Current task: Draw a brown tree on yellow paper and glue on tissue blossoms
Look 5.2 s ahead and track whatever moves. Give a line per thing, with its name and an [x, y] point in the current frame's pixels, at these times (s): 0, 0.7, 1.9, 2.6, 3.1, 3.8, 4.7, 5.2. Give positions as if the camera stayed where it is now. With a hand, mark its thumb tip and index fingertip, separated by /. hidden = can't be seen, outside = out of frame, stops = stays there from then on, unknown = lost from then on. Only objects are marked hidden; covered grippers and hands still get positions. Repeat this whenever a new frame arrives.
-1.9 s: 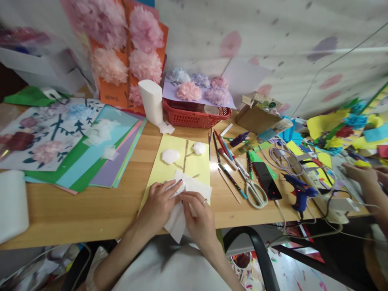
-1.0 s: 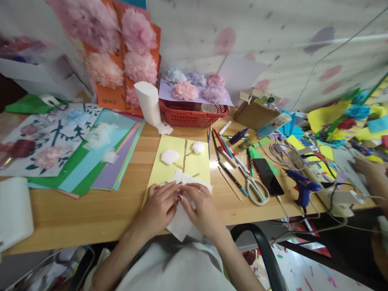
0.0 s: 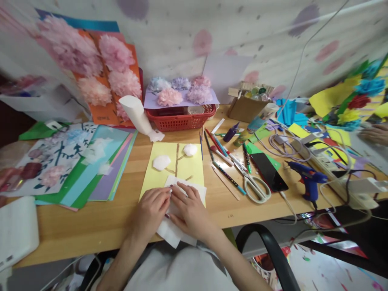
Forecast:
white folded tissue blossom: [173, 212] [168, 212] [172, 214] [168, 214] [160, 218] [166, 220] [163, 219] [157, 220]
left hand: [167, 196]/[172, 198] [158, 206]/[166, 198] [154, 214]/[171, 202] [147, 209]/[155, 200] [143, 202]/[156, 196] [151, 220]/[168, 213] [147, 223]/[165, 214] [144, 213]/[155, 203]
right hand: [169, 215]/[167, 196] [168, 205]/[166, 191] [164, 223]/[165, 203] [163, 224]/[166, 199] [160, 235]/[162, 201] [171, 233]/[167, 204] [164, 225]/[160, 204] [162, 225]/[159, 206]

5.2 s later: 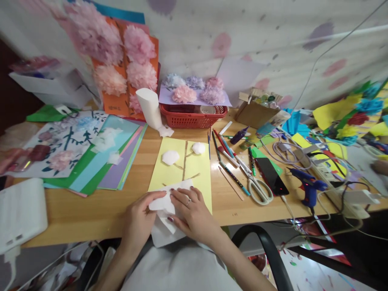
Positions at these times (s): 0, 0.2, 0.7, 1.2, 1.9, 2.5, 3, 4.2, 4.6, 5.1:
white folded tissue blossom: [166, 212] [168, 214] [170, 214] [162, 214] [166, 214] [161, 211] [163, 207] [163, 203] [161, 204] [159, 204]
left hand: [154, 204]/[165, 196] [160, 207]/[176, 206] [159, 213]/[174, 216] [148, 205]/[159, 198] [161, 210]/[163, 223] [154, 200]/[158, 199] [161, 203]/[169, 202] [154, 204]/[160, 212] [148, 207]/[157, 210] [148, 202]/[154, 197]
right hand: [171, 218]/[168, 199] [173, 217]/[169, 202] [174, 217]/[170, 199] [171, 213]/[165, 201] [175, 210]/[168, 199] [168, 218]/[164, 200] [170, 218]/[165, 205] [170, 213]/[165, 199] [168, 213]/[163, 199] [166, 217]/[161, 200]

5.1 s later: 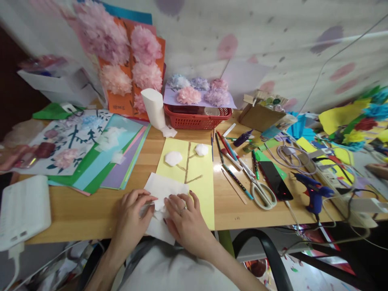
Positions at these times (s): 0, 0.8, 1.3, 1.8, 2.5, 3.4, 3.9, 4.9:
left hand: [150, 203]/[156, 198] [155, 209]/[167, 205] [154, 204]/[157, 204] [154, 214]/[164, 208] [157, 213]/[153, 198] [155, 212]/[156, 197] [151, 213]/[157, 193] [157, 207]/[159, 210]
right hand: [168, 219]/[164, 201] [169, 227]/[165, 213] [163, 236]/[160, 215] [171, 215]/[164, 207] [172, 195]/[170, 195] [164, 215]/[155, 207] [159, 215]/[153, 209] [167, 215]/[158, 215]

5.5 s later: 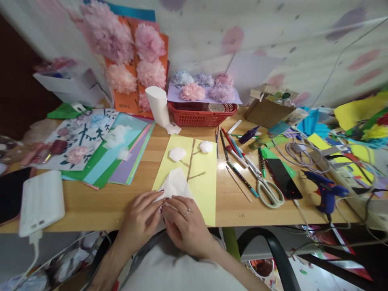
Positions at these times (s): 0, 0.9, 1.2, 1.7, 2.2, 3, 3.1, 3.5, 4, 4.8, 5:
white folded tissue blossom: [172, 192] [167, 203] [173, 206] [167, 208] [159, 209] [163, 209] [164, 209] [156, 211] [156, 205] stops
left hand: [158, 208]/[167, 201] [159, 197]/[168, 193] [157, 205]/[170, 200] [163, 208]/[170, 200] [151, 205]/[154, 198] [156, 206]/[164, 203] [155, 210]/[164, 205] [147, 208]/[155, 198] [151, 195]/[154, 194] [147, 206]/[153, 201] [144, 199]/[146, 197]
right hand: [169, 219]/[162, 206] [164, 218]/[159, 201] [187, 200]/[182, 197] [177, 194]/[175, 198] [164, 218]/[159, 204] [162, 228]/[159, 203] [168, 217]/[162, 201] [167, 207]/[160, 195] [167, 208]/[160, 203] [165, 212]/[160, 198] [163, 214]/[160, 199]

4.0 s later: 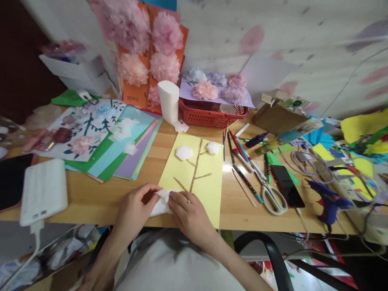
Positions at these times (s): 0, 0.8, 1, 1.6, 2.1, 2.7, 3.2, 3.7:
white folded tissue blossom: [162, 203] [161, 202] [161, 202] [167, 202] [163, 203] [166, 203] [167, 200] [171, 183]
left hand: [158, 193]/[160, 192] [153, 203]/[159, 199] [150, 196]/[151, 195] [162, 204]/[169, 205] [152, 202]/[157, 196] [155, 208]/[168, 202] [162, 205]/[170, 197] [175, 186]/[174, 186]
right hand: [173, 207]/[166, 202] [171, 210]/[166, 196] [168, 213]/[166, 197] [169, 214]/[167, 208] [171, 218]/[165, 204] [176, 215]/[165, 207] [173, 214]/[167, 204] [176, 185]/[176, 186]

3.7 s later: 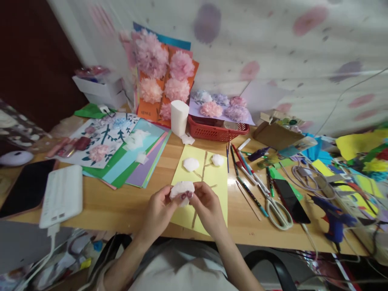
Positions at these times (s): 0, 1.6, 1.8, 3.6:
white folded tissue blossom: [182, 192] [218, 212] [215, 206] [232, 198]
white tissue roll: [179, 118] [179, 118] [179, 118] [158, 157]
left hand: [185, 194]/[184, 195] [219, 211]/[204, 209] [216, 203]/[204, 195] [146, 133]/[165, 130]
right hand: [187, 193]/[187, 195] [222, 217]/[224, 210] [222, 207]/[224, 205] [225, 188]/[211, 183]

